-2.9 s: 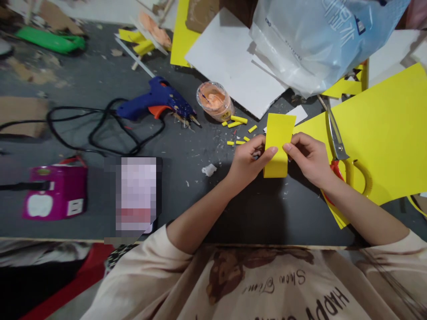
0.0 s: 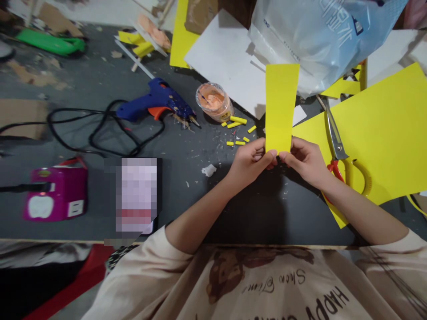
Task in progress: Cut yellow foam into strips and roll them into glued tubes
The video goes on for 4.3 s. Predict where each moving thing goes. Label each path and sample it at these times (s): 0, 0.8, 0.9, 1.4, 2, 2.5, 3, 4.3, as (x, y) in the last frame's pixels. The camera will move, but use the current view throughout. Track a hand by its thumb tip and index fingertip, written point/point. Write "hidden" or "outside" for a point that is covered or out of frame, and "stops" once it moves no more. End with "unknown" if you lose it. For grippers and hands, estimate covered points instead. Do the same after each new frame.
yellow foam strip: (281, 108) (280, 115) (282, 113) (282, 105) (281, 100) (286, 100) (278, 146) (277, 143)
left hand: (284, 151)/(277, 154) (277, 146)/(276, 153) (277, 146)/(276, 155) (275, 142)/(274, 151) (274, 141)/(267, 116) (274, 142)/(267, 115) (269, 144)/(276, 156) (276, 149)/(278, 139)
right hand: (276, 153)/(288, 159) (283, 148)/(281, 152) (283, 150)/(281, 154) (284, 148)/(283, 149) (281, 148)/(286, 153) (291, 134)/(286, 150) (284, 140)/(289, 145) (282, 151)/(278, 145)

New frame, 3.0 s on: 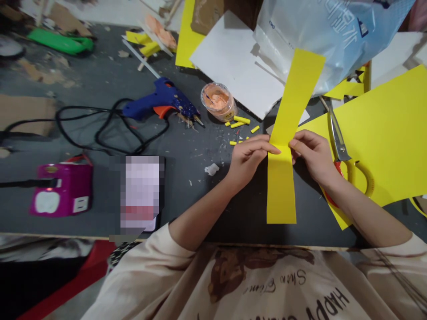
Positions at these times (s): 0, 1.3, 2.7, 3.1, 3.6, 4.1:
yellow foam strip: (281, 147) (280, 143) (285, 148) (282, 144) (280, 164) (285, 142)
left hand: (272, 145)/(279, 156) (279, 149)/(281, 139) (277, 151)/(280, 148) (276, 145)/(274, 130) (273, 146)/(275, 147) (286, 157)/(286, 135)
right hand: (287, 141)/(292, 145) (284, 151)/(281, 145) (291, 156)/(286, 157) (283, 151)/(285, 133) (282, 149)/(278, 148) (291, 140)/(301, 110)

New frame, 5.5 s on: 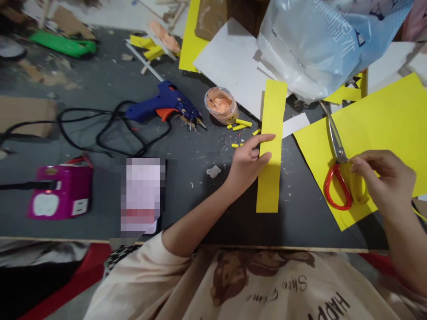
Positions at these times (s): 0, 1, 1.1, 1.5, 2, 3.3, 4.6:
yellow foam strip: (272, 146) (271, 143) (271, 143) (273, 146) (277, 144) (280, 144) (306, 134)
scissors with red and yellow handles: (342, 159) (360, 174) (355, 168) (333, 165) (320, 161) (324, 168) (349, 153)
left hand: (270, 155)/(276, 139) (266, 155)/(275, 140) (266, 155)/(274, 139) (272, 155)/(278, 143) (274, 158)/(282, 148) (275, 160)/(285, 149) (278, 166)/(293, 162)
right hand: (351, 160)/(353, 160) (353, 189)/(354, 171) (349, 183)/(349, 167) (329, 185)/(330, 165) (315, 181)/(317, 158) (321, 183)/(316, 167) (375, 159)/(380, 142)

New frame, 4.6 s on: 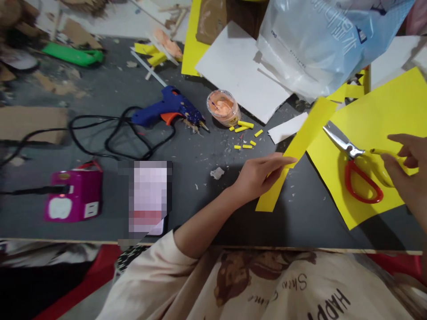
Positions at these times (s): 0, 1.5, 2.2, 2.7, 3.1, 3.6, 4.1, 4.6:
yellow foam strip: (308, 133) (282, 167) (279, 166) (280, 175) (279, 177) (280, 187) (278, 180) (278, 178)
yellow foam strip: (270, 193) (250, 203) stops
left hand: (280, 166)/(295, 162) (278, 151)/(275, 139) (281, 147)/(272, 138) (285, 152)/(284, 155) (287, 153)/(285, 155) (285, 155)/(280, 158) (285, 154)/(282, 157) (281, 156)/(282, 159)
right hand: (380, 157)/(384, 140) (299, 134)/(302, 143) (298, 137)/(296, 138) (286, 152)/(288, 158) (287, 155)/(290, 159) (284, 157)/(287, 161) (287, 155)/(291, 160) (285, 153)/(286, 156)

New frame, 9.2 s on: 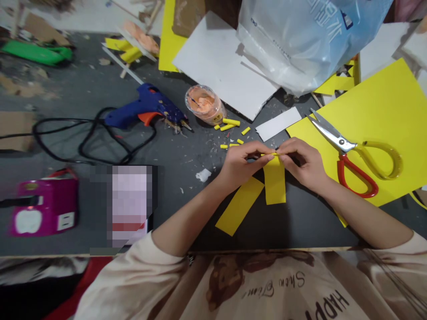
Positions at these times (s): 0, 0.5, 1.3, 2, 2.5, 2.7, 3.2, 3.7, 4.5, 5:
left hand: (277, 156)/(275, 155) (275, 152)/(275, 151) (272, 153)/(275, 154) (271, 152)/(275, 154) (271, 153)/(275, 153) (269, 152)/(275, 154) (271, 154)/(275, 155) stops

